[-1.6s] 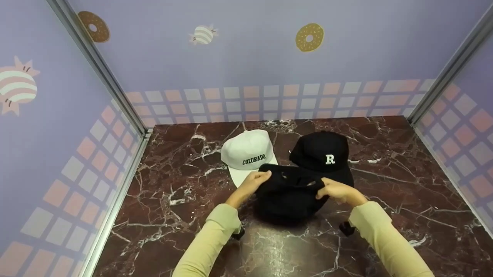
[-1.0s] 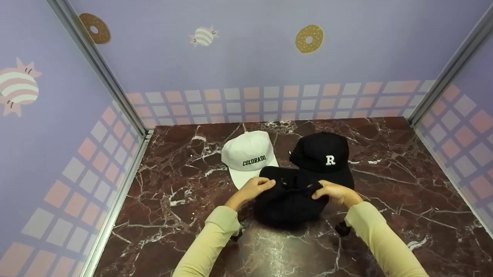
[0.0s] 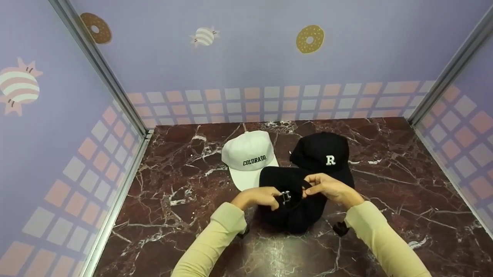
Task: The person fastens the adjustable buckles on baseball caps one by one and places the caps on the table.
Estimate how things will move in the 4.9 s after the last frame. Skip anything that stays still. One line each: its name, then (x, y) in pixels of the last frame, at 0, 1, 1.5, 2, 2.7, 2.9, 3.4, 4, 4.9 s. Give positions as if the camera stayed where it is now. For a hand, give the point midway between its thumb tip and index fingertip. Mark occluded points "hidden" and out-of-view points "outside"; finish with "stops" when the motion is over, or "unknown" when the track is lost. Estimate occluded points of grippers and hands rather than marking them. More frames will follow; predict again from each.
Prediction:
left hand: (271, 203) (289, 174) (281, 172) (283, 173) (294, 186) (295, 197) (292, 202) (289, 198) (284, 195)
right hand: (302, 188) (295, 188) (298, 190) (295, 188) (294, 178) (296, 175) (301, 169) (298, 184) (295, 194)

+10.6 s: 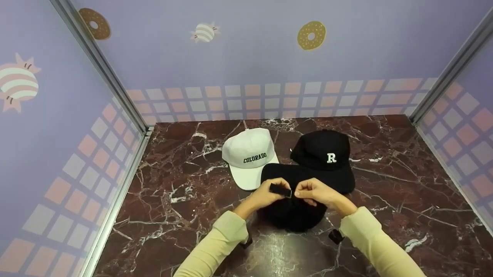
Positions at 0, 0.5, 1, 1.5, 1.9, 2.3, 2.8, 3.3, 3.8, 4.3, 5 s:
right hand: (294, 193) (292, 192) (290, 184) (284, 186) (286, 190) (291, 188) (297, 191) (295, 191) (292, 191) (287, 192) (287, 191)

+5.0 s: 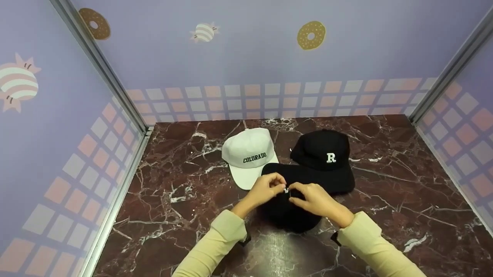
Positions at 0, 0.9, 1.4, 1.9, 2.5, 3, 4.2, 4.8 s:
left hand: (282, 183) (286, 187) (281, 191) (280, 192) (277, 191) (274, 189) (267, 194) (259, 195)
right hand: (287, 191) (285, 190) (287, 193) (289, 195) (290, 196) (290, 195) (302, 206) (309, 205)

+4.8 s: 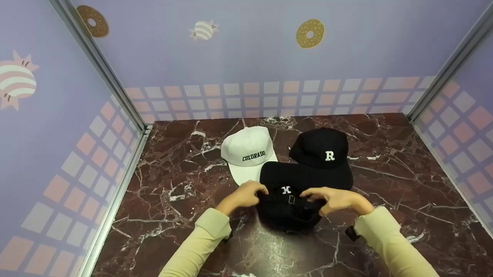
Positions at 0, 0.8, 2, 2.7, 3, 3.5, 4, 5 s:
black baseball cap with X logo: (290, 198) (290, 197) (295, 168) (288, 184) (286, 193) (284, 195) (284, 195) (286, 201)
left hand: (258, 193) (257, 190) (263, 168) (259, 166) (256, 171) (253, 174) (252, 171) (256, 179)
right hand: (308, 203) (312, 191) unknown

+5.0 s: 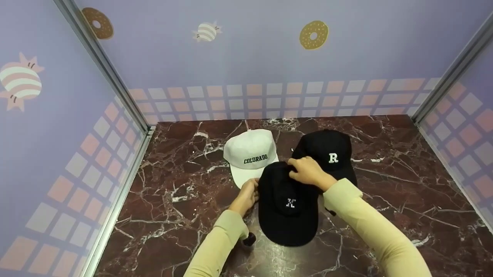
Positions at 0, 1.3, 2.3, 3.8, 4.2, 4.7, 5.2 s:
black baseball cap with X logo: (288, 203) (287, 220) (285, 224) (285, 214) (286, 209) (286, 208) hidden
left hand: (258, 180) (276, 175) (267, 184) (258, 179) (256, 173) (268, 171) unknown
right hand: (288, 166) (286, 179) (305, 194) (309, 179) (308, 173) (299, 167) unknown

